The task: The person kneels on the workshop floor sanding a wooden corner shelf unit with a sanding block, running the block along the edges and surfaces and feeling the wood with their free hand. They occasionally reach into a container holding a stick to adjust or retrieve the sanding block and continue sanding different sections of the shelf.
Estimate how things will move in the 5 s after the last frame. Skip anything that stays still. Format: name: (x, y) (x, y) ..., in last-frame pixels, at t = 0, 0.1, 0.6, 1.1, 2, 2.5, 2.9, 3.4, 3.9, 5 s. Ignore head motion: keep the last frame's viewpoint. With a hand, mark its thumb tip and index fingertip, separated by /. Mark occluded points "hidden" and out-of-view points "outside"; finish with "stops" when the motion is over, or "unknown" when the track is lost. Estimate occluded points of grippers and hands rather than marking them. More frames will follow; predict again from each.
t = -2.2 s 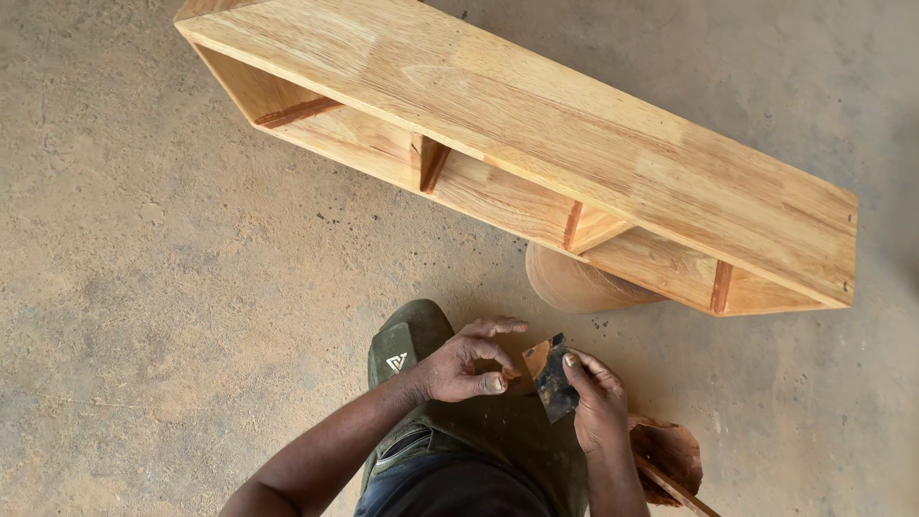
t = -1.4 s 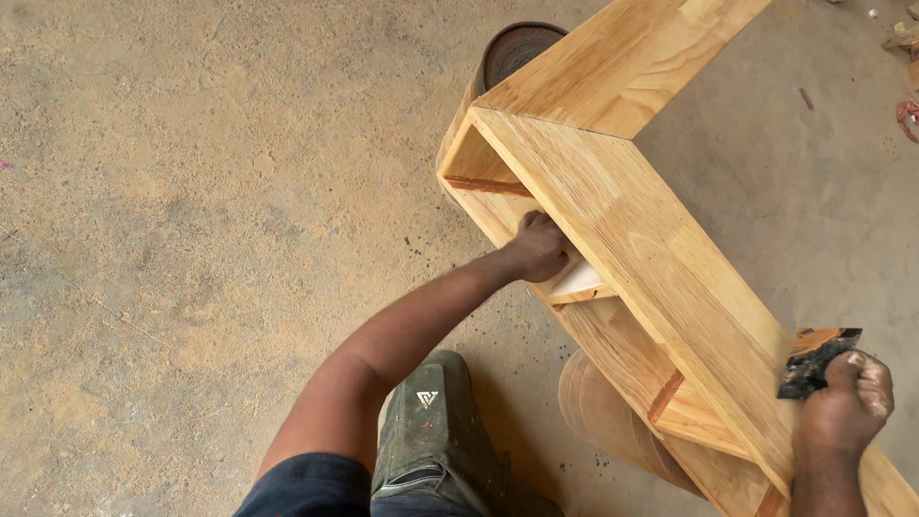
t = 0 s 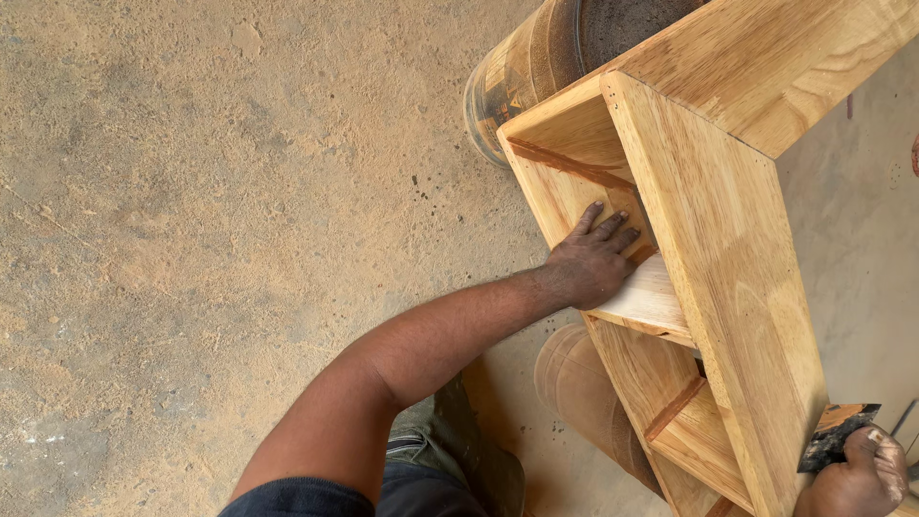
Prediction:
black flat scraper with orange wood filler: (836, 435) (837, 435) (829, 434) (824, 435) (832, 434) (844, 444) (833, 442) (823, 443) (814, 440) (801, 445)
left hand: (622, 285)/(631, 267) (610, 293)/(628, 271) (553, 314)/(579, 309) (665, 269)/(673, 234) (557, 329)/(574, 308) (489, 329)/(479, 333) (630, 280)/(640, 265) (629, 291)/(635, 277) (569, 307)/(601, 297) (545, 338)/(579, 316)
right hand: (852, 440)/(848, 430) (853, 442)/(849, 431) (841, 441)/(840, 435) (848, 441)/(839, 433) (852, 438)/(835, 432) (858, 452)/(854, 442) (853, 446)/(848, 443) (852, 446)/(841, 444) (846, 440)/(838, 438) (835, 448)/(827, 443)

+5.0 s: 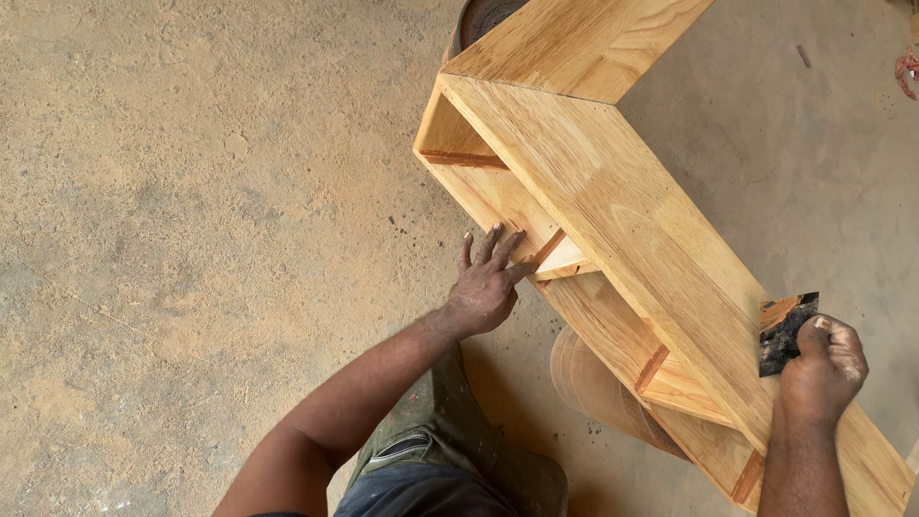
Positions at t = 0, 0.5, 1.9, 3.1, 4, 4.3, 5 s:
black flat scraper with orange wood filler: (785, 332) (776, 334) outside outside outside outside outside
left hand: (508, 288)/(533, 261) (488, 312)/(507, 303) outside outside outside/(722, 494) outside/(738, 505) outside/(732, 504)
right hand: (815, 323)/(808, 321) (806, 325)/(801, 323) outside outside outside outside outside

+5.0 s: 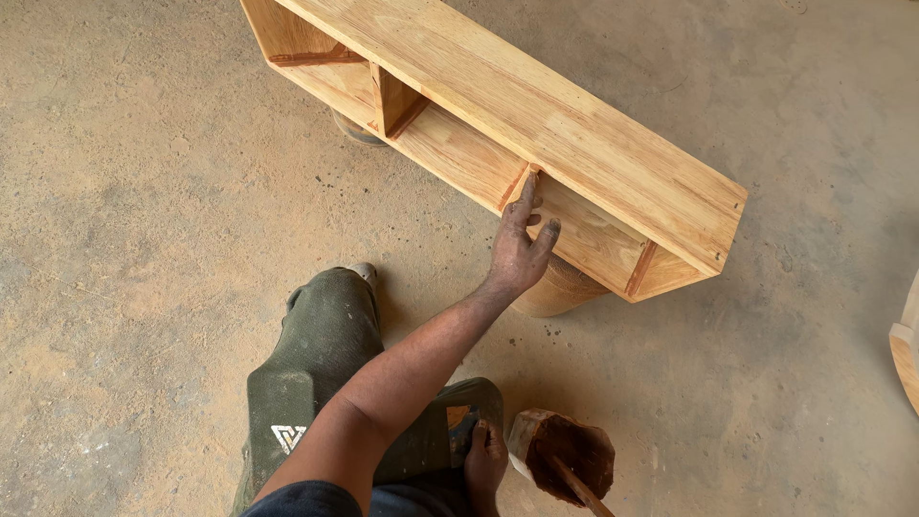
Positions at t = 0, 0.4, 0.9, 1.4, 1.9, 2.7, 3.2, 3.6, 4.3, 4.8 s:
left hand: (560, 223)/(535, 173) (552, 216)/(529, 167) (513, 256)/(488, 219) (526, 262)/(504, 218) (521, 256)/(496, 217) (519, 273)/(517, 229) (488, 261)/(503, 226) (488, 259)/(515, 227) (461, 252)/(497, 223) (472, 260)/(491, 226)

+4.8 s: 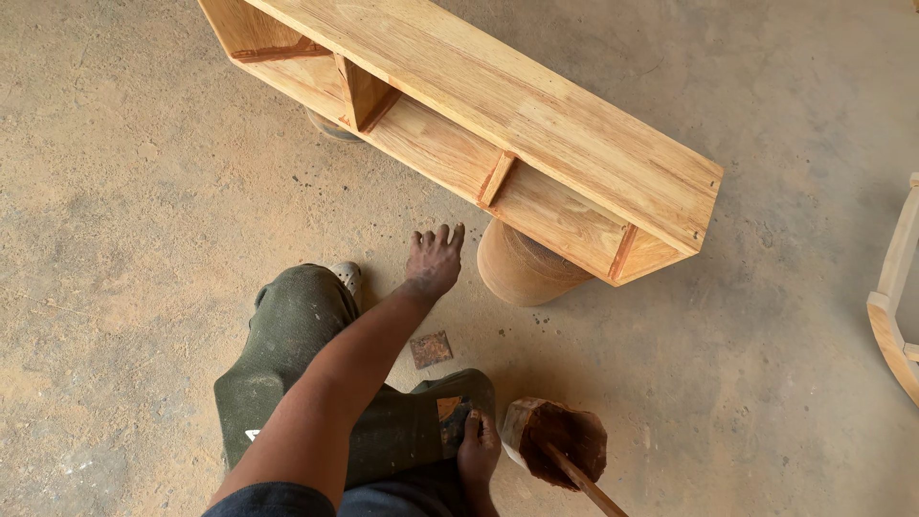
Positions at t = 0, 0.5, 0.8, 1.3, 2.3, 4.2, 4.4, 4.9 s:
black flat scraper with orange wood filler: (452, 422) (453, 426) (499, 417) (515, 415) (511, 121) (527, 94) (528, 92) (533, 90)
left hand: (456, 249)/(473, 215) (452, 271)/(453, 241) (527, 333)/(522, 329) (500, 430)/(508, 400) (277, 161)/(286, 160) (273, 60)/(297, 39) (272, 57)/(305, 37) (272, 58)/(305, 34)
right hand: (473, 414)/(467, 411) (476, 414)/(465, 417) (521, 399)/(511, 411) (536, 392)/(524, 385) (532, 102)/(527, 113) (541, 79)/(533, 84) (544, 78)/(535, 81) (551, 72)/(539, 69)

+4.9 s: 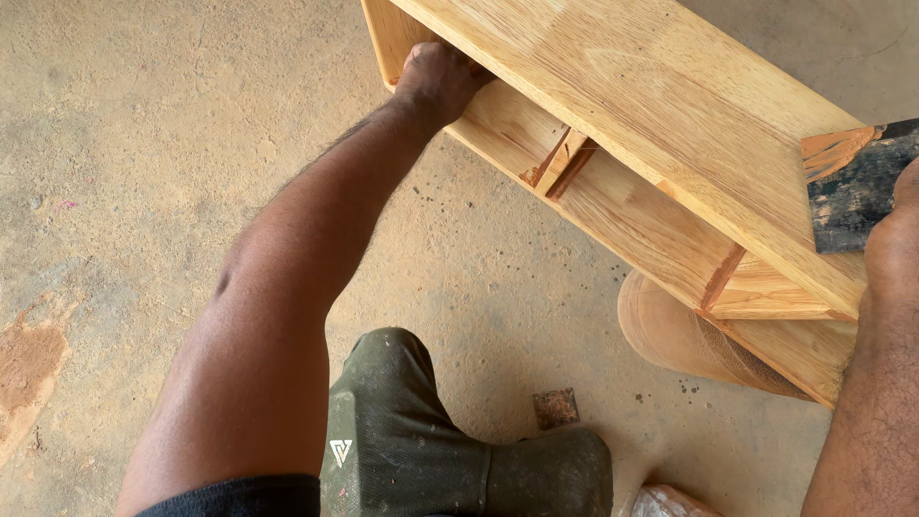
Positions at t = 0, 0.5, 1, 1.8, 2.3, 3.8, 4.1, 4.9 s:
black flat scraper with orange wood filler: (859, 187) (854, 186) (861, 185) (852, 178) (873, 173) (885, 152) (885, 152) (853, 173)
left hand: (448, 98)/(496, 64) (452, 89)/(495, 59) (452, 99)/(486, 67) (356, 122)/(376, 92) (411, 112)/(394, 74) outside (425, 14)/outside (440, 72)/outside
right hand: outside/(879, 153) outside/(894, 161) outside/(904, 155) outside/(891, 162) outside/(904, 158) outside outside outside/(911, 183)

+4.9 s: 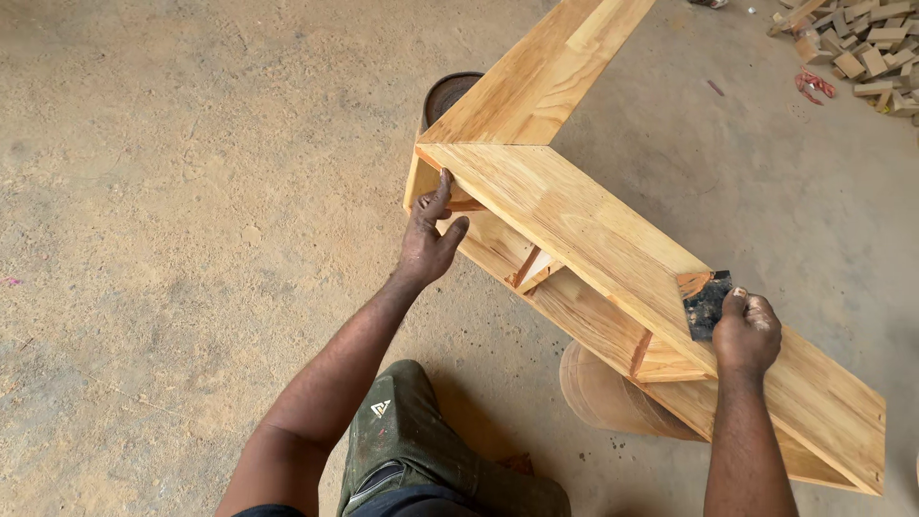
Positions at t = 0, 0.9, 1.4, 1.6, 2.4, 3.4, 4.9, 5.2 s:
black flat scraper with orange wood filler: (704, 303) (698, 308) (698, 309) (698, 307) (698, 308) (725, 330) outside outside
left hand: (467, 229)/(455, 182) (607, 321)/(546, 265) (576, 326)/(544, 268) (578, 332)/(558, 275) (573, 328)/(553, 275) (534, 395)/(534, 354) outside outside
right hand: (736, 291)/(731, 311) (732, 296)/(725, 313) (732, 299)/(722, 316) (733, 297)/(724, 314) (733, 296)/(721, 315) (756, 328)/(739, 346) outside outside

